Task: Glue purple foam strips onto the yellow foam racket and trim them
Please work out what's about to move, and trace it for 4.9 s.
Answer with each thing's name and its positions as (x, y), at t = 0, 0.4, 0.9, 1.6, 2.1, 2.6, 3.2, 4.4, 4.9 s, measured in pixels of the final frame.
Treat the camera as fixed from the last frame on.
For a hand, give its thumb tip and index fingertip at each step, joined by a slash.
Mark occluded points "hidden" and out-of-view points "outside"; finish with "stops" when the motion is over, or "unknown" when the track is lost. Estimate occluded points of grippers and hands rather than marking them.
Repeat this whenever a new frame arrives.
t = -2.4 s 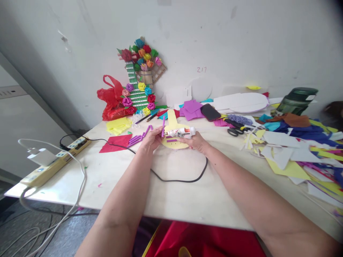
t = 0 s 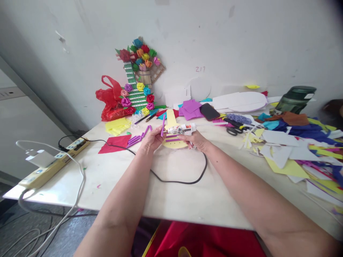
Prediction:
white hot glue gun: (184, 129) (183, 130) (184, 130) (184, 130) (204, 116) (206, 111) (199, 113) stops
purple foam strip: (162, 127) (162, 126) (163, 127) (163, 127) (158, 120) (167, 120) (174, 125) stops
left hand: (162, 128)/(163, 125) (161, 128)/(163, 125) (162, 128)/(163, 126) (162, 128)/(163, 127) (158, 122)/(158, 121) (167, 124)/(167, 122) (172, 128)/(173, 126) (171, 128)/(173, 129) (171, 128)/(174, 129)
right hand: (178, 138)/(183, 139) (178, 140)/(182, 140) (178, 139)/(184, 140) (178, 138)/(182, 138) (196, 120)/(196, 125) (198, 114)/(199, 118) (193, 116)/(192, 118) stops

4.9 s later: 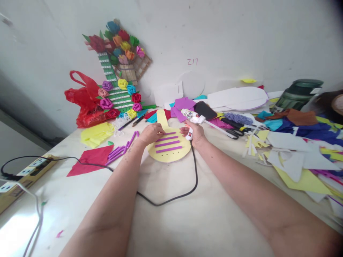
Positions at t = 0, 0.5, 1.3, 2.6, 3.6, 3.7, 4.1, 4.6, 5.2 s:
white hot glue gun: (193, 117) (193, 117) (191, 116) (182, 116) (181, 117) (181, 117) (180, 116) (190, 111) (185, 116)
left hand: (162, 134)/(165, 135) (163, 135)/(166, 135) (153, 127)/(154, 126) (157, 132)/(154, 125) (156, 129)/(155, 123) (157, 129)/(156, 122) (160, 129)/(157, 123) (148, 116)/(150, 117) (142, 117)/(153, 113)
right hand: (186, 121)/(185, 123) (186, 121)/(185, 123) (184, 120)/(184, 122) (176, 123)/(176, 123) (175, 124)/(176, 124) (175, 123)/(176, 123) (174, 123)/(175, 123) (181, 116)/(183, 118) (177, 121)/(178, 121)

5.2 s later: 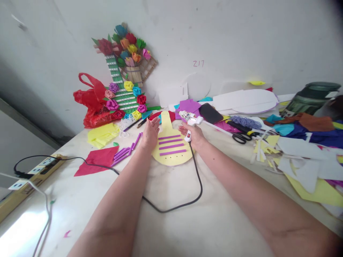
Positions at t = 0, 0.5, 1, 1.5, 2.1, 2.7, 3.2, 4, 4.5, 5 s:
purple foam strip: (137, 141) (137, 141) (137, 141) (137, 141) (137, 141) (137, 141) (137, 141) (137, 141) (134, 135) (131, 129)
left hand: (147, 119)/(158, 115) (149, 119)/(160, 116) (167, 132)/(162, 124) (169, 133)/(162, 125) (172, 133)/(164, 124) (180, 135)/(168, 125) (155, 118)/(161, 118) unknown

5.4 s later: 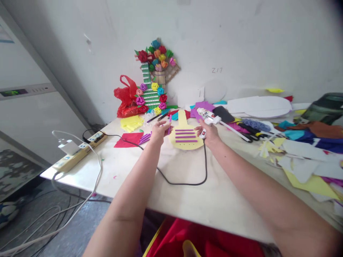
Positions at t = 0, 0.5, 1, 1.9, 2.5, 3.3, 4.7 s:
white hot glue gun: (208, 117) (206, 123) (205, 123) (206, 121) (203, 124) (199, 127) (199, 126)
purple foam strip: (170, 124) (182, 133) (185, 138) (179, 135) (175, 133) stops
left hand: (172, 123)/(168, 122) (183, 132)/(182, 128) (186, 137)/(188, 131) (179, 134)/(181, 135) (175, 132)/(176, 133) (175, 133)/(175, 134) (176, 133)/(175, 135)
right hand: (199, 120)/(201, 122) (196, 127)/(199, 127) (193, 128)/(197, 126) (195, 124)/(196, 125) (197, 129)/(197, 134) (192, 134)/(193, 135) (191, 133)/(195, 136)

